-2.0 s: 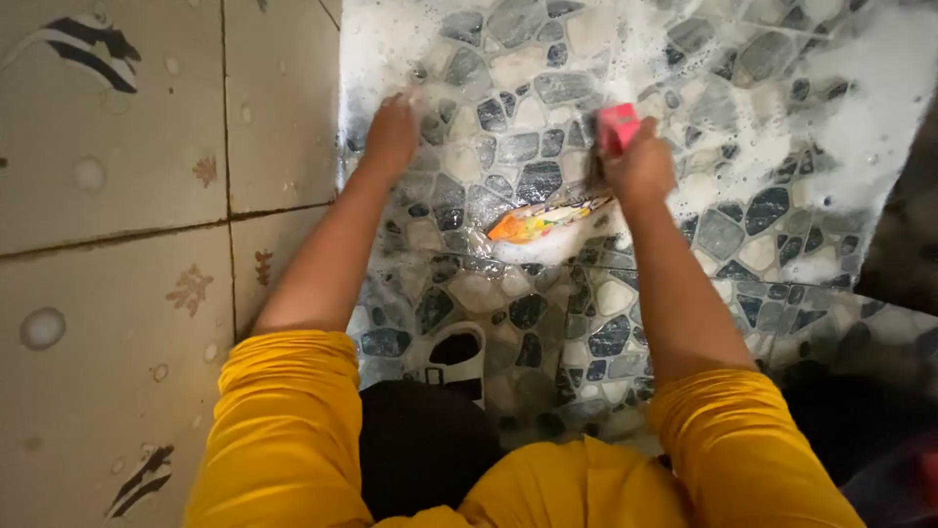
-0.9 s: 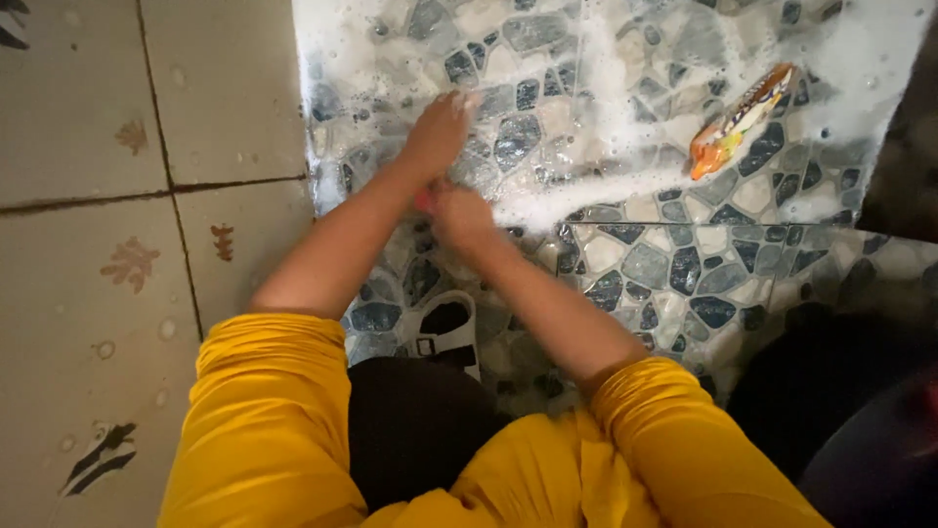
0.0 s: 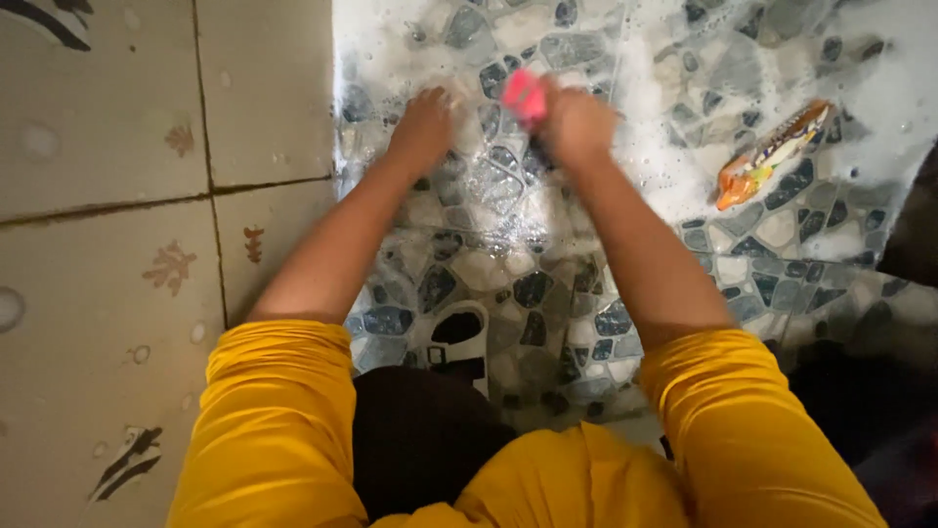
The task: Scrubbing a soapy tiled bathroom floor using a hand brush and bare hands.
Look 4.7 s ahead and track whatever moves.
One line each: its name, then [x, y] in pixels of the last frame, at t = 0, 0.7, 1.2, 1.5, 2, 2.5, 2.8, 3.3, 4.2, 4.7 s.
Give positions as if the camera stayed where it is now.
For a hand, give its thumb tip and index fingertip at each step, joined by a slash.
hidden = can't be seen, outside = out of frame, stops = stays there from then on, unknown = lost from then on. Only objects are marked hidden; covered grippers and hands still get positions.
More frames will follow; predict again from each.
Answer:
pink scrub brush: [528, 101] [493, 77] outside [430, 141] [413, 56] [452, 124] [473, 160] [504, 213] [795, 228] [702, 196]
orange detergent packet: [772, 155] [772, 155] [772, 155] [772, 155] [772, 155] [772, 155] [772, 155] [772, 155] [772, 155] [692, 107]
left hand: [459, 111]/[454, 94] [443, 88]/[440, 57] [429, 61]/[424, 32] [395, 10]/outside outside outside outside [507, 108]/[524, 82] [591, 173]/[597, 166] [657, 153]/[685, 125]
right hand: [531, 116]/[548, 82] [507, 95]/[514, 65] [548, 14]/outside [440, 153]/[433, 133] [430, 74]/[418, 45] [397, 49]/[403, 59] [395, 218]/[392, 221] [514, 234]/[508, 198] [774, 236]/[814, 240] [686, 222]/[695, 219]

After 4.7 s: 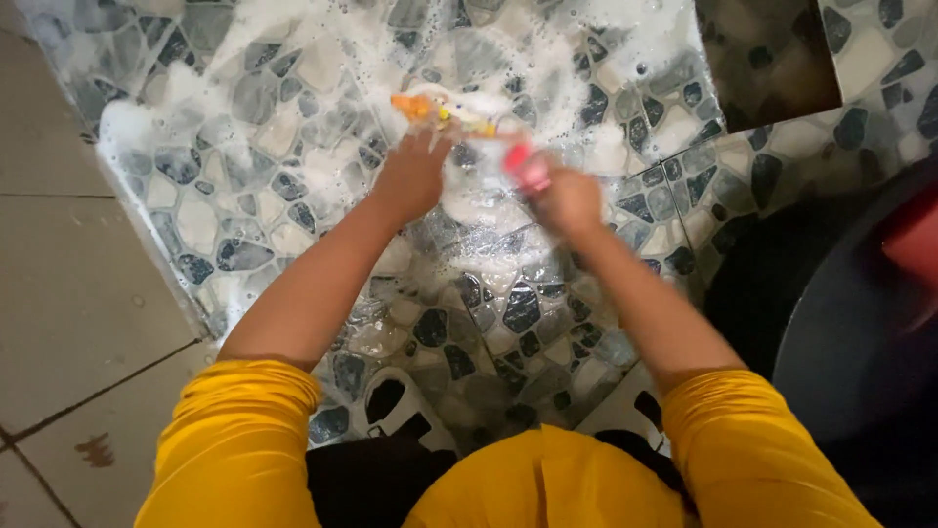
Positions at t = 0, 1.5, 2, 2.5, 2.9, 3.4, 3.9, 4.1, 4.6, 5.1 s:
pink scrub brush: [528, 170] [468, 1] outside outside outside outside [681, 1] outside outside [672, 66]
orange detergent packet: [447, 117] [358, 114] stops
left hand: [441, 169]/[452, 133] [463, 135]/[433, 101] [462, 131]/[433, 98] [468, 127]/[442, 94] [535, 95]/[521, 43] [546, 76]/[533, 27] [545, 93]/[534, 43] [545, 94]/[533, 48] [536, 106]/[519, 59] [509, 191]/[503, 167]
right hand: [526, 200]/[539, 190] [472, 14]/[464, 25] outside outside outside outside outside/[701, 6] outside outside [668, 91]/[686, 65]

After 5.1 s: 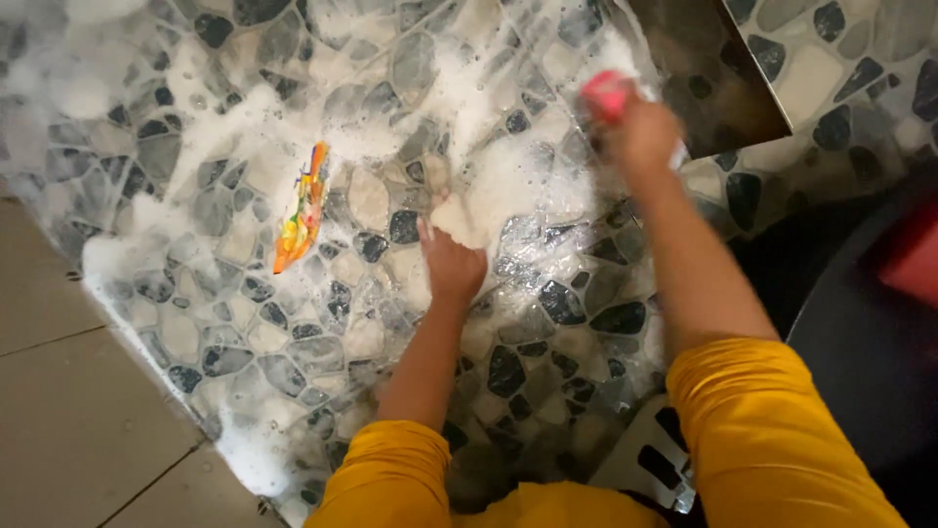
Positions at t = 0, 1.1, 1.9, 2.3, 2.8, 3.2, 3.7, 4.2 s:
pink scrub brush: [610, 100] [585, 175] [524, 160] [515, 91] [629, 74] [639, 144] [501, 198] [462, 230]
left hand: [473, 246]/[463, 223] [461, 267]/[441, 233] [465, 250]/[457, 265] [475, 223]/[457, 261] [475, 212]/[458, 248] [459, 258]/[443, 256] [422, 273]/[408, 271] [399, 257]/[372, 227]
right hand: [610, 125]/[624, 96] [574, 202]/[607, 160] [526, 184]/[538, 146] [517, 117]/[532, 60] [618, 82]/[653, 70] [621, 152]/[658, 144] [508, 227]/[520, 205] [473, 247]/[469, 220]

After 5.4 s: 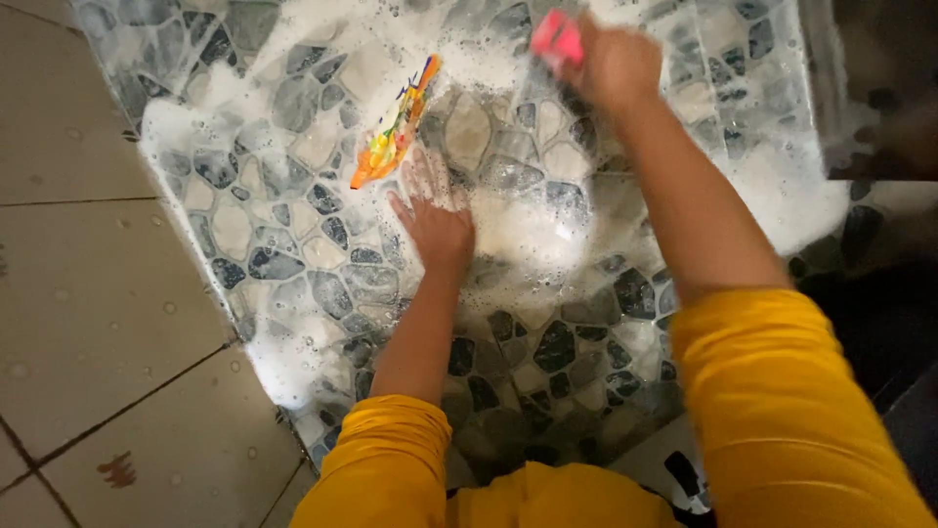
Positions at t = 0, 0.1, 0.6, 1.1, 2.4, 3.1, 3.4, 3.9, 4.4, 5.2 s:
pink scrub brush: [560, 43] [560, 29] [549, 25] [477, 51] outside [550, 70] [490, 144] [409, 233] [461, 191] [403, 161]
orange detergent packet: [394, 125] [394, 125] [394, 125] [394, 125] [394, 125] [394, 125] [394, 125] [394, 125] [329, 188] [333, 157]
left hand: [464, 211]/[447, 229] [464, 211]/[448, 222] [460, 192]/[434, 154] [467, 196]/[451, 225] [448, 173]/[422, 136] [458, 171]/[426, 135] [434, 227]/[419, 227] [384, 248]/[374, 249] [336, 224]/[321, 213] [340, 183]/[337, 176]
right hand: [562, 72]/[580, 25] [559, 62]/[575, 14] [543, 46]/[576, 28] [456, 68]/[498, 55] [545, 13]/[562, 3] [564, 84]/[542, 74] [495, 161]/[504, 123] [421, 260]/[422, 227] [468, 220]/[479, 192] [415, 181]/[417, 155]

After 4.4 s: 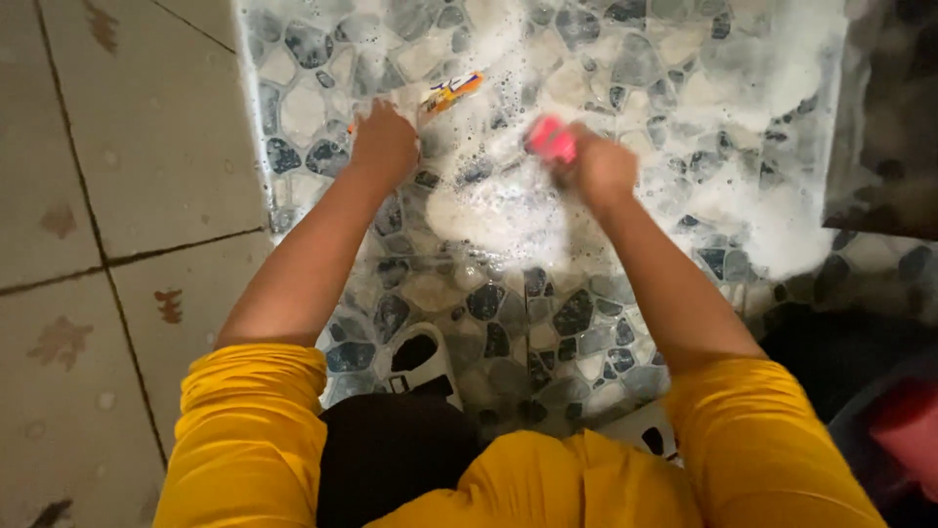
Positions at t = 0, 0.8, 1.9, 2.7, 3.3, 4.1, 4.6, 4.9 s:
pink scrub brush: [554, 144] [505, 100] [729, 198] [594, 290] [595, 284] [605, 183] [726, 212] [648, 173]
orange detergent packet: [428, 103] [442, 80] [543, 157] [589, 205] [585, 206] [611, 167] [598, 176] [590, 173]
left hand: [413, 143]/[398, 128] [431, 104]/[427, 97] [566, 167]/[553, 161] [614, 228]/[596, 188] [621, 207]/[591, 189] [635, 172]/[618, 164] [604, 195]/[602, 167] [609, 176]/[587, 174]
right hand: [553, 172]/[570, 150] [511, 122]/[520, 99] [713, 201]/[743, 208] [591, 315]/[601, 285] [600, 270]/[586, 275] [594, 206]/[602, 197] [704, 222]/[721, 224] [638, 195]/[653, 189]

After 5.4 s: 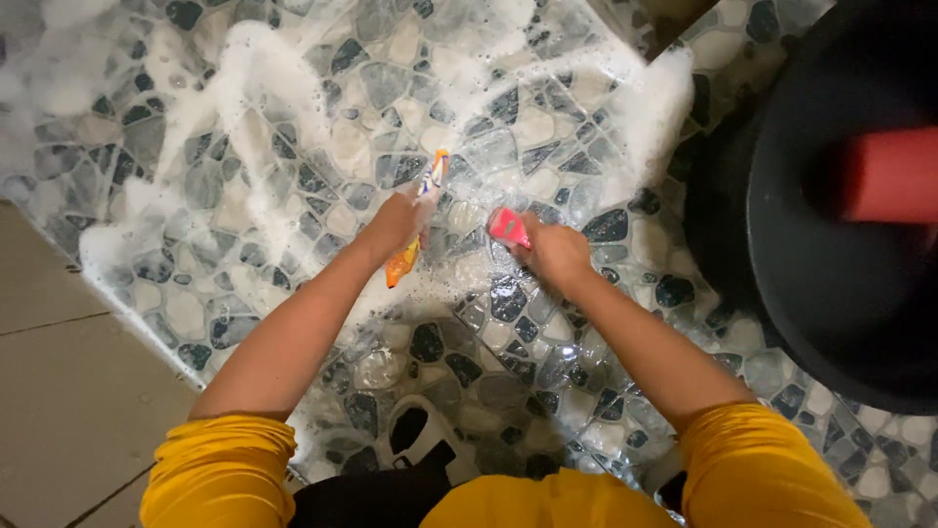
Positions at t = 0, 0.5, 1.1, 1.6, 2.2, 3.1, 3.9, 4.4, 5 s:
pink scrub brush: [510, 230] [483, 229] [486, 131] [410, 129] [353, 118] outside outside outside outside
orange detergent packet: [418, 217] [410, 211] [400, 200] [356, 195] [331, 180] [206, 23] outside outside outside
left hand: [431, 206]/[427, 192] [416, 214]/[411, 195] [420, 178]/[420, 195] [354, 158]/[362, 131] [330, 139]/[343, 115] outside outside outside outside
right hand: [515, 252]/[529, 232] [482, 251]/[499, 230] [479, 110]/[481, 108] [425, 99]/[418, 127] [362, 83]/[332, 106] outside outside outside outside

